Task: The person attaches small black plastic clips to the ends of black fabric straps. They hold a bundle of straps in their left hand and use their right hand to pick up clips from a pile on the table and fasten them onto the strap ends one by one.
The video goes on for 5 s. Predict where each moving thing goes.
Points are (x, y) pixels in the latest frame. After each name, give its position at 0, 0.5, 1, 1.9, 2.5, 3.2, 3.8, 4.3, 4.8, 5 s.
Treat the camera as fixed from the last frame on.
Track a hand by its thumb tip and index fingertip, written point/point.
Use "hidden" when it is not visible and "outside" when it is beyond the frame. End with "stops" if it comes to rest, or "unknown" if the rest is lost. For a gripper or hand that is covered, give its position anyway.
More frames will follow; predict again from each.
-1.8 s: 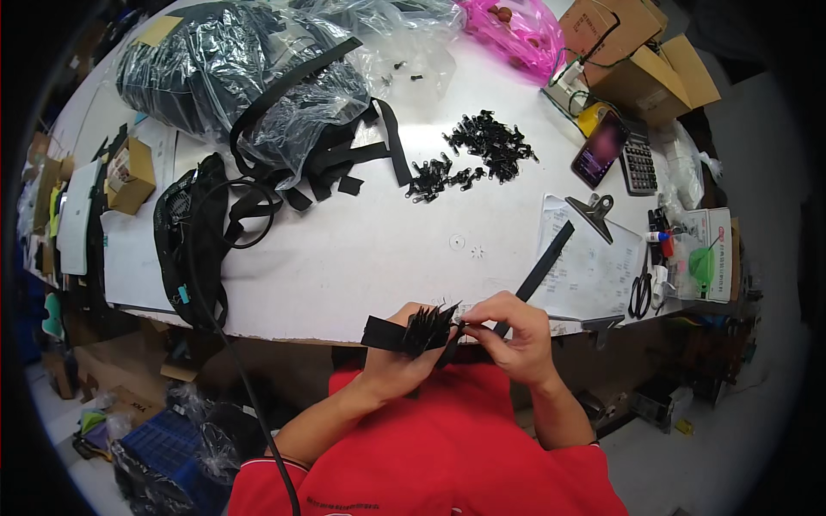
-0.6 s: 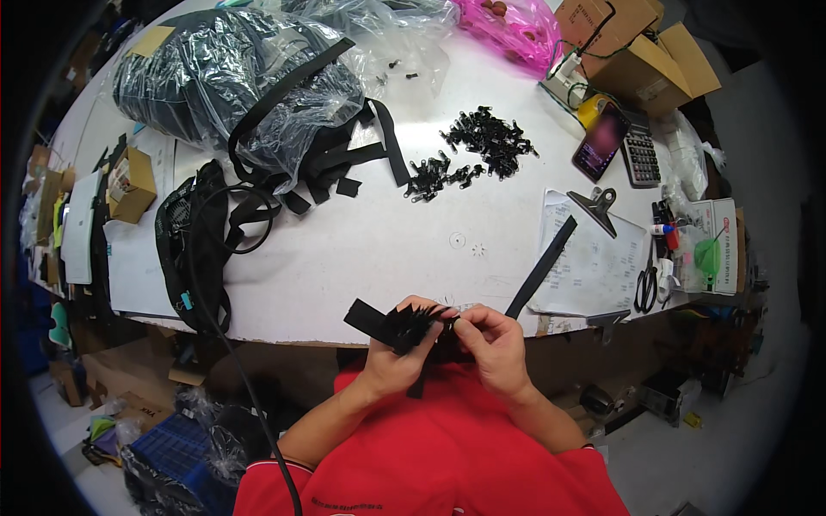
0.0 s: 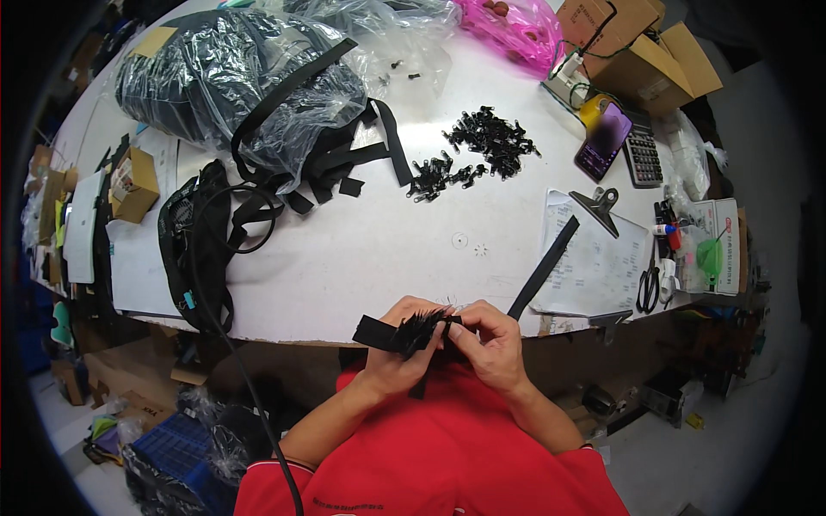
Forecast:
bundle of black straps: (408, 334) (399, 339) (410, 311) (394, 317) (422, 356) (381, 331) (394, 327) (405, 335) (395, 331) (393, 329)
black fabric strap: (429, 366) (430, 363) (514, 309) (529, 281) stops
black fabric strap: hidden hidden hidden (459, 311) (454, 346) (424, 338) (443, 340) (447, 350) (439, 345) (437, 346)
small black plastic clip: hidden hidden hidden hidden hidden (488, 234) (459, 314) (457, 327) (447, 324) (446, 326)
left hand: (440, 328)/(446, 315) (436, 329)/(435, 322) (428, 311)/(446, 296) (442, 324)/(435, 315) (430, 335)/(440, 322) (419, 329)/(419, 321) (437, 331)/(435, 319) (445, 334)/(440, 323) (433, 326)/(437, 314) (433, 327)/(438, 316)
right hand: (450, 327)/(452, 326) (450, 329)/(455, 320) (521, 293)/(527, 291) (479, 318)/(481, 292) (456, 330)/(450, 315) (500, 233)/(492, 225) (465, 319)/(463, 303) (461, 335)/(463, 323) (454, 331)/(454, 324) (449, 336)/(449, 329)

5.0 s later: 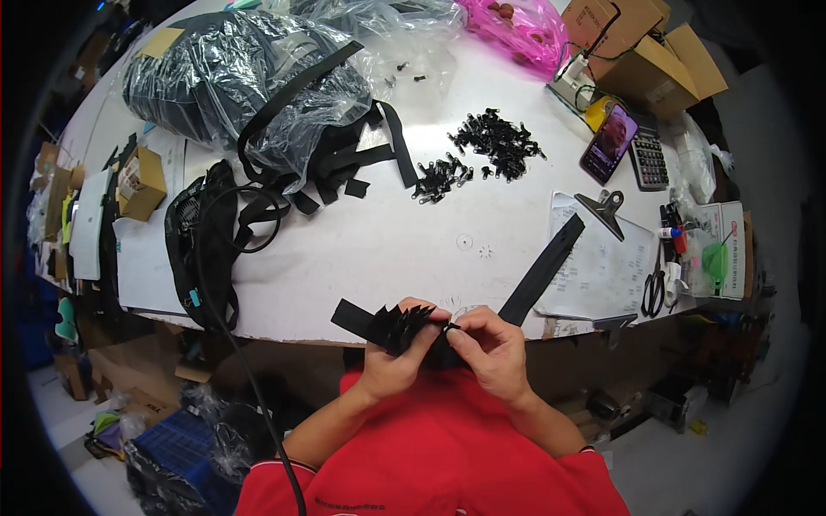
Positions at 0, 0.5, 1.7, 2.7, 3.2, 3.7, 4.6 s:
bundle of black straps: (396, 329) (403, 337) (401, 347) (399, 347) (409, 311) (400, 343) (409, 356)
black fabric strap: (440, 347) (440, 351) (437, 354) (441, 351) (520, 305) (547, 275) (547, 275)
black fabric strap: hidden hidden hidden hidden hidden (489, 308) (451, 352)
left hand: (436, 327)/(442, 317) (441, 329)/(451, 317) (428, 332)/(434, 321) (433, 332)/(428, 328) (429, 310)/(443, 300) (428, 361)/(429, 355) (419, 352)/(420, 346)
right hand: (452, 337)/(452, 330) (453, 340)/(455, 338) (440, 335)/(447, 333) (438, 340)/(450, 328) (533, 291)/(543, 285) (540, 266)/(545, 259) (446, 344)/(445, 333)

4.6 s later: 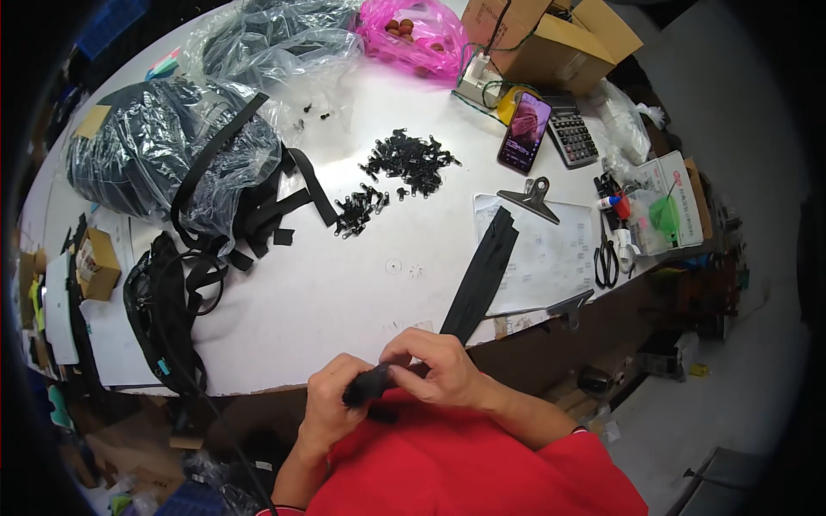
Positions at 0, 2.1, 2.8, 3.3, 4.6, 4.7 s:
bundle of black straps: (364, 386) (313, 385) (336, 361) (346, 369) (335, 358) (338, 360)
black fabric strap: (400, 374) (330, 385) (354, 374) (358, 382) (349, 378) (349, 379)
small black plastic clip: hidden (390, 199) (407, 315) (401, 346) (391, 350) (389, 352)
left hand: (373, 380)/(372, 375) (353, 366)/(345, 366) (377, 358)/(371, 349) (389, 359)/(377, 349) (372, 350)/(377, 340) (373, 351)/(380, 342)
right hand: (391, 368)/(387, 358) (400, 209)/(396, 202) (417, 310)/(411, 295) (408, 352)/(403, 323) (394, 357)/(393, 355) (394, 357)/(393, 356)

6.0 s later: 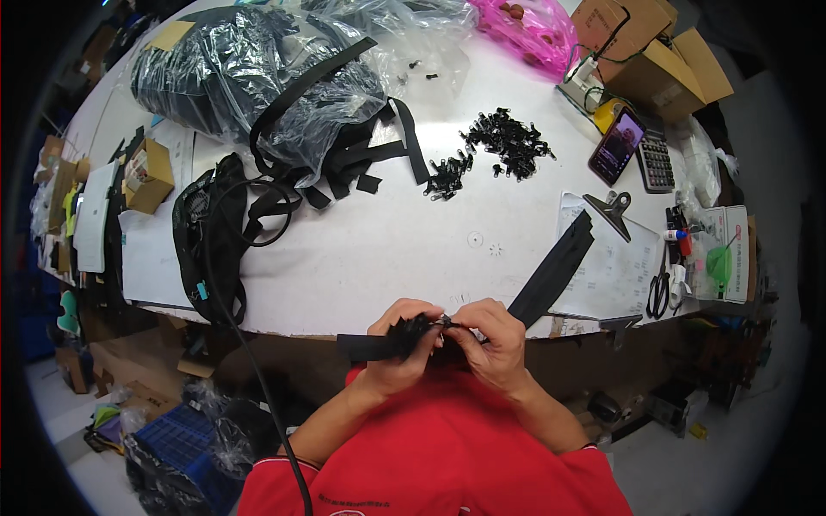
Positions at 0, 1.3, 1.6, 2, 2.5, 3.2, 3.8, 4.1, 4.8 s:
bundle of black straps: (403, 338) (400, 308) (413, 330) (399, 323) (403, 319) (418, 330) (419, 330) (410, 331) (407, 320)
black fabric strap: (447, 348) (554, 271) stops
black fabric strap: hidden (465, 323) (454, 331) (436, 345) (444, 338) (455, 351) (454, 349) stops
small black plastic clip: (497, 169) (497, 169) (497, 169) (508, 169) (475, 282) (466, 322) (463, 321) stops
left hand: (436, 325)/(438, 315) (420, 299)/(437, 297) (451, 326)/(456, 310) (438, 314)/(433, 314) (442, 319)/(442, 310) (456, 326)/(454, 314) (455, 325)/(455, 310) (447, 326)/(453, 314) (445, 327)/(453, 313)
right hand: (448, 325)/(454, 317) (484, 301)/(483, 283) (472, 317)/(473, 306) (503, 169)/(510, 167) (485, 286)/(487, 274) (474, 330)/(480, 315) (473, 328)/(477, 318) (464, 330)/(464, 325) (464, 328)/(462, 327)

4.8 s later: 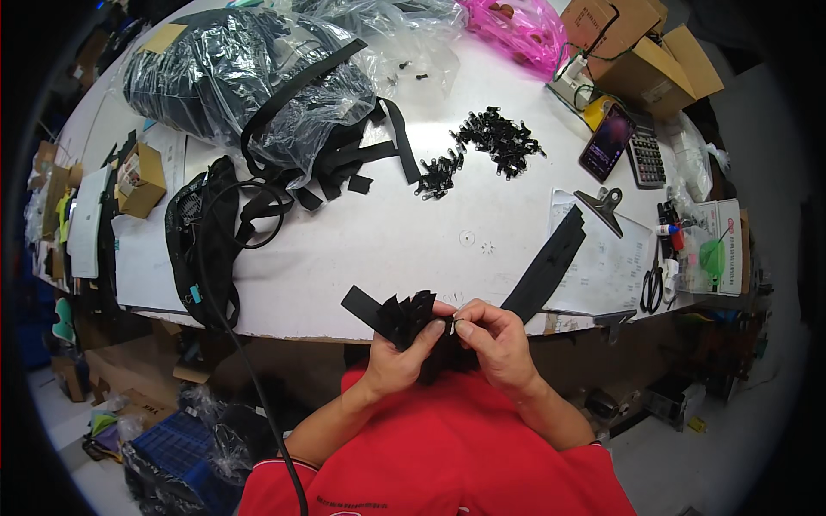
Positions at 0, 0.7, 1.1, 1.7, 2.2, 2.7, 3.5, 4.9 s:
bundle of black straps: (401, 320) (407, 324) (400, 320) (407, 333) (406, 337) (404, 342) (406, 338) (402, 329)
black fabric strap: (443, 347) (449, 345) (454, 344) (448, 356) (488, 360) (491, 356) (452, 355) (440, 365)
left hand: (439, 326)/(446, 311) (439, 323)/(444, 312) (437, 327)/(444, 316) (435, 326)/(442, 314) (427, 325)/(432, 316) (425, 328)/(430, 316) (435, 325)/(443, 316) (437, 328)/(433, 324)
right hand: (459, 327)/(456, 326) (457, 327)/(456, 322) (453, 336)/(454, 331) (449, 331)/(453, 330) (443, 329)/(446, 329) (441, 330)/(446, 324) (448, 331)/(453, 328) (444, 347)/(448, 334)

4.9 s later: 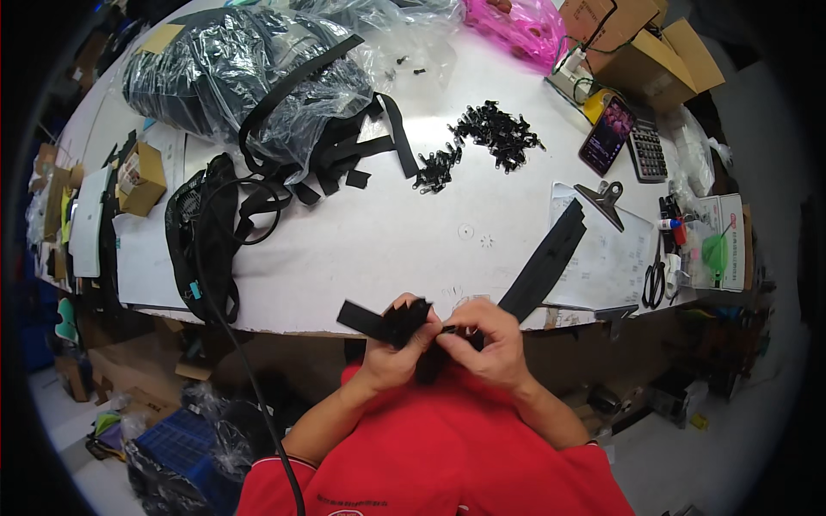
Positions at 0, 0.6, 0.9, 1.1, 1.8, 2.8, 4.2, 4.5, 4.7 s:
bundle of black straps: (401, 324) (418, 303) (413, 297) (413, 304) (395, 292) (366, 306) (411, 319) (392, 306) (393, 296)
black fabric strap: (434, 357) (539, 272) stops
black fabric strap: hidden hidden hidden (450, 298) (442, 325) (413, 323) (451, 334) (446, 340) (440, 326)
left hand: (436, 323)/(432, 319) (440, 318)/(449, 288) (435, 318)/(445, 293) (439, 323)/(446, 305) (439, 319)/(433, 302) (406, 308)/(405, 299) (441, 329)/(443, 311) (436, 322)/(441, 304) (434, 313)/(439, 300)
right hand: (443, 342)/(447, 328) (494, 319)/(511, 274) (411, 370)/(408, 345) (449, 330)/(455, 297) (460, 311)/(457, 287) (470, 199)/(472, 191) (466, 326)/(464, 314) (459, 327)/(460, 312) (454, 324)/(451, 317)

